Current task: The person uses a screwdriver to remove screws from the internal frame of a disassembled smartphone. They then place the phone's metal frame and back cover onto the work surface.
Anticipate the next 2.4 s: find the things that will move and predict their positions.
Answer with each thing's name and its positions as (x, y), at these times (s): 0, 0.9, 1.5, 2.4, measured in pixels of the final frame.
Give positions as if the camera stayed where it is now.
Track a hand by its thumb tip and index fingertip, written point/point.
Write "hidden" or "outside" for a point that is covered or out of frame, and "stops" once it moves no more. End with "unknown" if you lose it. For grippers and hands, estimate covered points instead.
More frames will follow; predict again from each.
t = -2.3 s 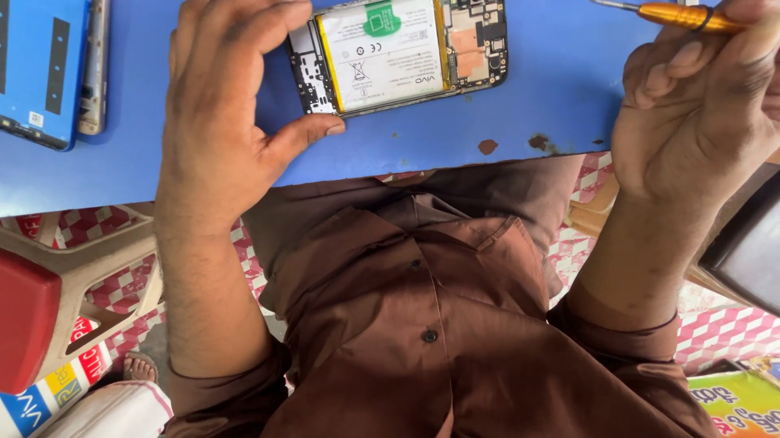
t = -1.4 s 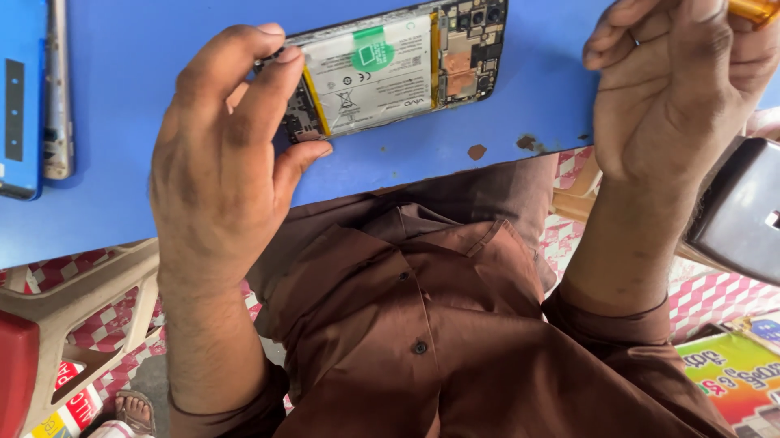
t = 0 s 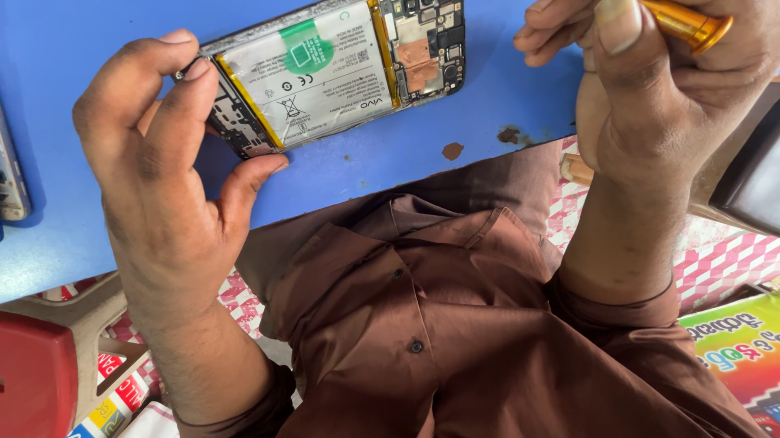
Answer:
opened smartphone with exposed battery: (329, 73) (336, 68) (321, 74) (298, 86)
orange screwdriver: (676, 18) (703, 17) (682, 5) outside
left hand: (281, 166)/(212, 85) (283, 168)/(208, 77) (284, 160)/(166, 68) (285, 171)/(113, 61)
right hand: (666, 34)/(655, 24) (669, 34)/(652, 22) (663, 27)/(643, 12) (707, 4)/outside

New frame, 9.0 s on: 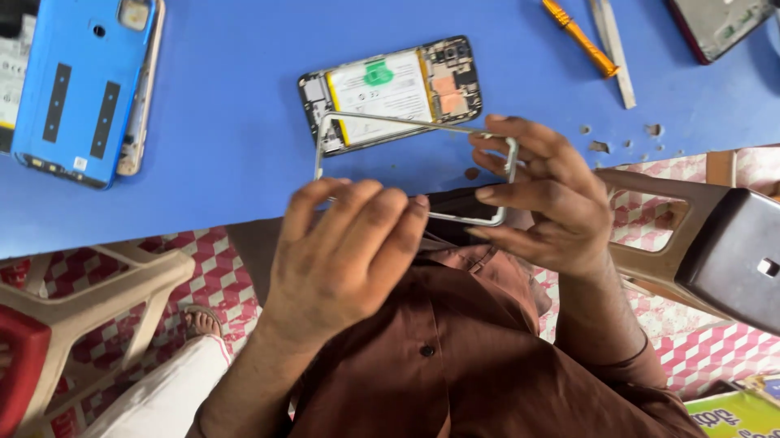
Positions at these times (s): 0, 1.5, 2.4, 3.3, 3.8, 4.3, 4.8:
silver metal phone frame: (414, 168) (218, 57) (218, 65) (214, 143) stops
pale blue vivo back cover: hidden hidden (648, 26) (369, 238) (378, 238) (419, 212) (418, 126)
left hand: (419, 212)/(417, 197) (232, 152)/(206, 130) (249, 146)/(217, 101) (355, 264)/(303, 211) (331, 227)/(299, 202) (380, 241)/(314, 181) (379, 197)/(313, 107)
right hand: (470, 235)/(485, 189) (704, 26)/(709, 12) (683, 85)/(700, 80) (496, 225)/(509, 226) (444, 311)/(482, 219) (462, 250)/(513, 185) (474, 168)/(508, 74)

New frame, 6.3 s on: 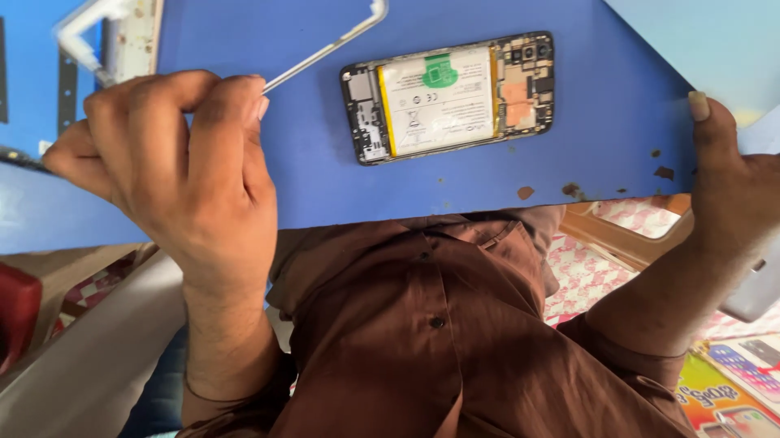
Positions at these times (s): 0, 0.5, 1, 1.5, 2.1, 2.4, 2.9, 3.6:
silver metal phone frame: (219, 24) (440, 88) (461, 69) (446, 75) (441, 80) (440, 81) (461, 99) (446, 102)
pale blue vivo back cover: (713, 43) (697, 50) (675, 41) (675, 41) (675, 41) (675, 41) (675, 41) hidden
left hand: (261, 110)/(257, 92) (408, 154)/(419, 136) (436, 141)/(441, 124) (411, 169)/(421, 141) (379, 179)/(338, 76) (383, 175)/(338, 77) (402, 201)/(356, 104) (352, 117)/(336, 77)
right hand: (703, 112)/(705, 116) (687, 119)/(726, 92) (540, 148)/(614, 78) (498, 147)/(560, 33) (492, 145)/(548, 39) (489, 148)/(549, 41) (562, 166)/(580, 104) (565, 94)/(600, 55)

